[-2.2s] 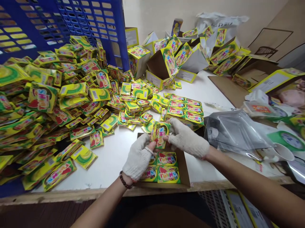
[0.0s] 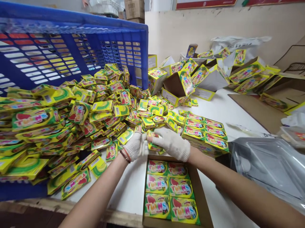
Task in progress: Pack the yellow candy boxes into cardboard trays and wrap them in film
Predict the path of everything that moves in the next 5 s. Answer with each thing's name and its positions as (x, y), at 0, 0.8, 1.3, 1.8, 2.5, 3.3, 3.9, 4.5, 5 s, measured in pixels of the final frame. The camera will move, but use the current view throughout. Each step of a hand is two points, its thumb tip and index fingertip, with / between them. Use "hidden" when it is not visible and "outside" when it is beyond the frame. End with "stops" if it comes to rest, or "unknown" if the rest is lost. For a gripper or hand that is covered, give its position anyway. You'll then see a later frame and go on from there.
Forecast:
bunch of yellow candy boxes: (149, 136) (143, 141) (135, 146) (136, 144) (127, 160) (137, 159) (159, 195) (160, 196) (159, 200)
right hand: (157, 142)/(150, 137) (147, 130)/(144, 129) (159, 133)/(162, 130) (142, 141)/(143, 136) (150, 148)/(149, 147) (133, 163)/(137, 138) (163, 213)/(156, 173) (169, 204)/(150, 178) (155, 187)/(150, 175)

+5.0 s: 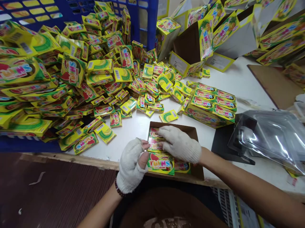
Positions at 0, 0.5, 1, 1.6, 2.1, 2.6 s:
bunch of yellow candy boxes: hidden hidden hidden hidden (101, 135) (114, 123)
left hand: (147, 153)/(151, 145) (141, 140)/(146, 135) (168, 167)/(162, 164) (139, 149)/(144, 137) (120, 141)/(112, 127) (112, 133)/(114, 133)
right hand: (158, 147)/(154, 139) (167, 154)/(163, 149) (162, 136)/(160, 136) (171, 155)/(168, 151) (170, 147)/(164, 134) (143, 136)/(135, 126)

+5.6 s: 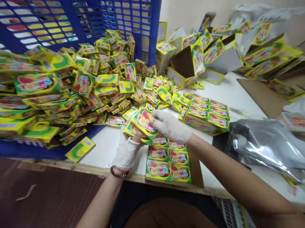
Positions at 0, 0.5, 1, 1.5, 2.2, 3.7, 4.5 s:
bunch of yellow candy boxes: (142, 127) (160, 141) (162, 144) (161, 144) (167, 149) (160, 147) (160, 148)
yellow candy box: (145, 122) (185, 171) (184, 172) (181, 172) stops
left hand: (140, 130)/(134, 119) (158, 134)/(158, 129) (159, 140)/(159, 133) (159, 140)/(157, 132) (160, 140)/(163, 135) (161, 143)/(157, 139) (137, 139)/(139, 134)
right hand: (149, 120)/(151, 123) (191, 166)/(191, 167) (191, 172)/(187, 168) (186, 174)/(179, 165) unknown

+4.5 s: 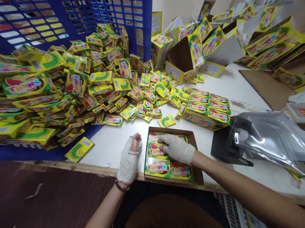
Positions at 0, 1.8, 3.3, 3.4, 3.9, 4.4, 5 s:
bunch of yellow candy boxes: hidden (140, 127) (152, 129) (152, 132) (156, 154) (152, 149) (162, 146)
left hand: (134, 138)/(136, 133) (146, 135)/(137, 121) (140, 125)/(143, 121) (144, 127)/(146, 126) (134, 124)/(134, 118) (122, 132)/(125, 129) (138, 117)/(134, 108)
right hand: (162, 145)/(160, 144) (160, 134)/(159, 136) unknown

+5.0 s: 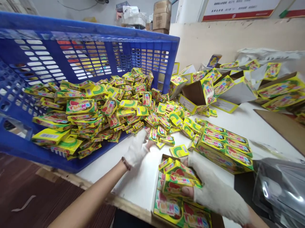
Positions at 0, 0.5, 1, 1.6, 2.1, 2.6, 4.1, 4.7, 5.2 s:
bunch of yellow candy boxes: (177, 179) (175, 162) (173, 155) (162, 154) (160, 165) (160, 161) (188, 171) hidden hidden
yellow candy box: hidden hidden hidden (206, 188) (197, 215) (201, 218) stops
yellow candy box: hidden hidden hidden hidden hidden (192, 183) (197, 191) stops
pair of yellow candy boxes: hidden hidden outside outside outside outside outside (176, 200) (198, 179)
left hand: (156, 143)/(152, 132) (160, 153)/(157, 148) (180, 160)/(173, 145) (162, 149)/(161, 143) (161, 160)/(157, 151) (162, 158)/(164, 154) outside (169, 192)/(166, 185) (173, 160)/(171, 160)
right hand: (181, 188)/(178, 169) (185, 160)/(176, 152) (178, 155)/(175, 147) (208, 182)/(206, 182) (206, 213)/(202, 211) (201, 184)/(196, 178) (200, 184)/(194, 181) (184, 184)/(176, 172) (194, 182)/(184, 164)

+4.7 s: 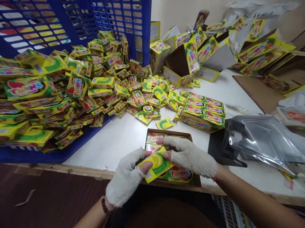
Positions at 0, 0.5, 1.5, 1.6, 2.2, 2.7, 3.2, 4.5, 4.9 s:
pair of yellow candy boxes: (156, 165) (174, 143) (156, 122) (156, 126) (156, 147) (155, 149) (155, 149) hidden hidden
yellow candy box: hidden (122, 120) (122, 120) (122, 120) (123, 122) (163, 117) (159, 128) (182, 150) (175, 159)
left hand: (151, 160)/(150, 155) (153, 132)/(153, 133) (152, 120)/(150, 124) (153, 119)/(151, 124) (125, 124)/(124, 121) (150, 128)/(150, 135) (159, 131)/(157, 125) (168, 151)/(171, 133) (167, 160)/(167, 154)
right hand: (164, 150)/(158, 142) (172, 147)/(165, 134) (165, 127)/(161, 122) (165, 129)/(161, 122) (161, 143)/(161, 147) (171, 115)/(173, 109) (165, 124)/(166, 115) (186, 139)/(182, 143) (176, 166)/(178, 155)

